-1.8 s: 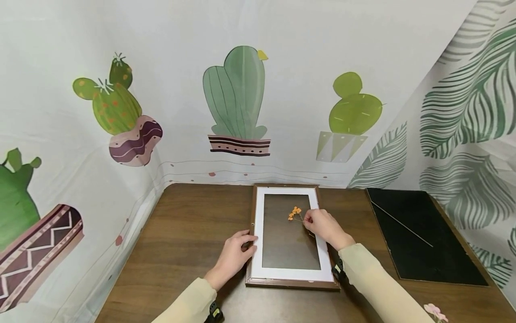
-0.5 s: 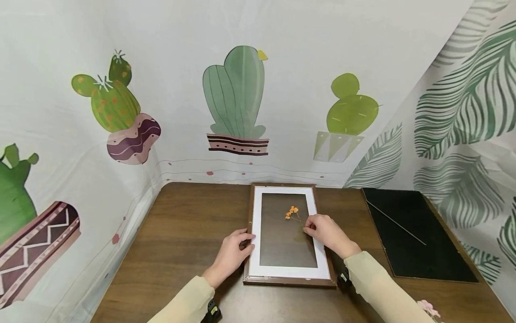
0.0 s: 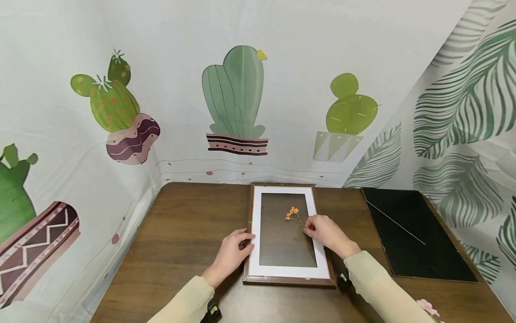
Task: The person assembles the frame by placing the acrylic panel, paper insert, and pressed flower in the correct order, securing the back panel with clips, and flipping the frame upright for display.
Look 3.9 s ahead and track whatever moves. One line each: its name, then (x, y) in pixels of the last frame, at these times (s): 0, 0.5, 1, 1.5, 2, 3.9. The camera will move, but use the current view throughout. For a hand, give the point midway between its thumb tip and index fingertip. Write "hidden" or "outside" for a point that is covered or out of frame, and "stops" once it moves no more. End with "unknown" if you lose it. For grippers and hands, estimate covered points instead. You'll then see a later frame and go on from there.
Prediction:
right hand: (307, 233) (308, 233) (318, 231) (344, 243) (376, 260) (433, 317)

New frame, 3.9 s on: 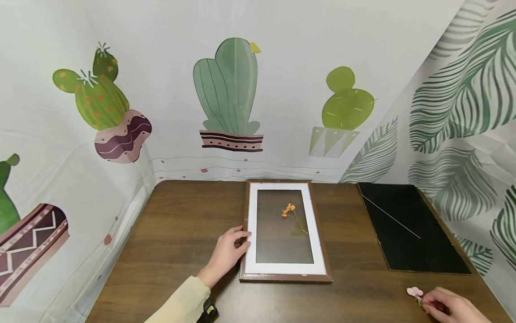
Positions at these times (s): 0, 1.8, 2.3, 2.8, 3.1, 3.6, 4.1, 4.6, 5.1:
pink pressed flower sprig: (418, 296) (403, 293) (398, 288) (394, 283) (391, 280) (364, 256) (335, 235) (312, 226) (290, 223)

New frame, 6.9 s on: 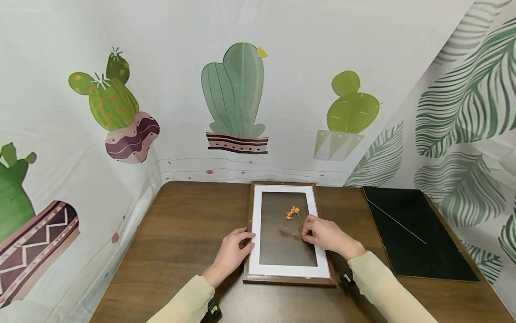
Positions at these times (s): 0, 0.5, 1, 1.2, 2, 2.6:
right hand: (306, 240) (305, 238) (305, 238) (304, 238) (306, 236) (322, 229)

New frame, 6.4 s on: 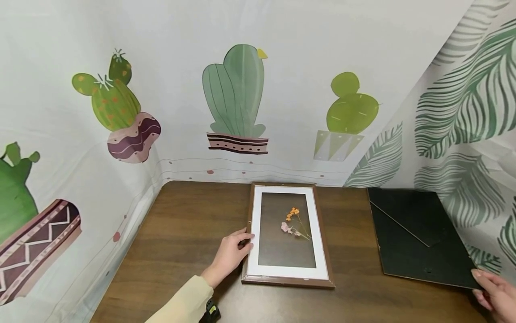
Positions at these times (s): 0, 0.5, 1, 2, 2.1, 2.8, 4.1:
black frame back panel: hidden hidden (387, 246) (333, 264) (327, 264) (319, 271) (307, 222)
left hand: (254, 241) (254, 241) (251, 235) (267, 231) (269, 234) (268, 249) (260, 238)

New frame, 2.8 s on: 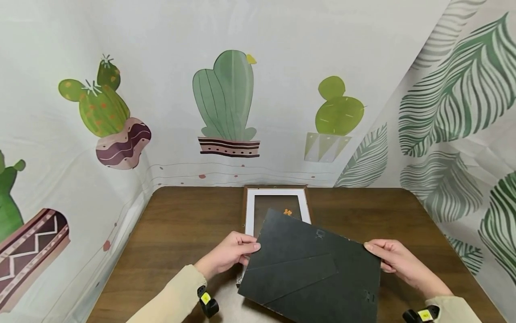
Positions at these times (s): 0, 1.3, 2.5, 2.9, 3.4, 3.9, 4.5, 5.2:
black frame back panel: (313, 269) (300, 222) (302, 247) (300, 253) (285, 236) (285, 236) (282, 233) (281, 230)
left hand: (262, 250) (254, 240) (259, 247) (262, 248) (252, 241) (251, 241) (251, 238) (250, 235)
right hand: (369, 252) (347, 243) (355, 238) (344, 235) (325, 242) (320, 244) (316, 239) (315, 236)

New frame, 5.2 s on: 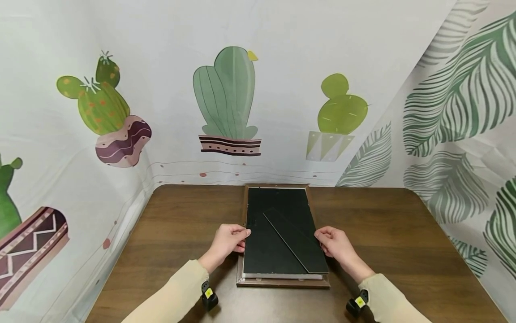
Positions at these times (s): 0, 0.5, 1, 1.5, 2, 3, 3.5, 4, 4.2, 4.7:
right hand: (316, 236) (317, 234) (316, 234) (318, 236) (315, 240) (327, 249) (324, 256) stops

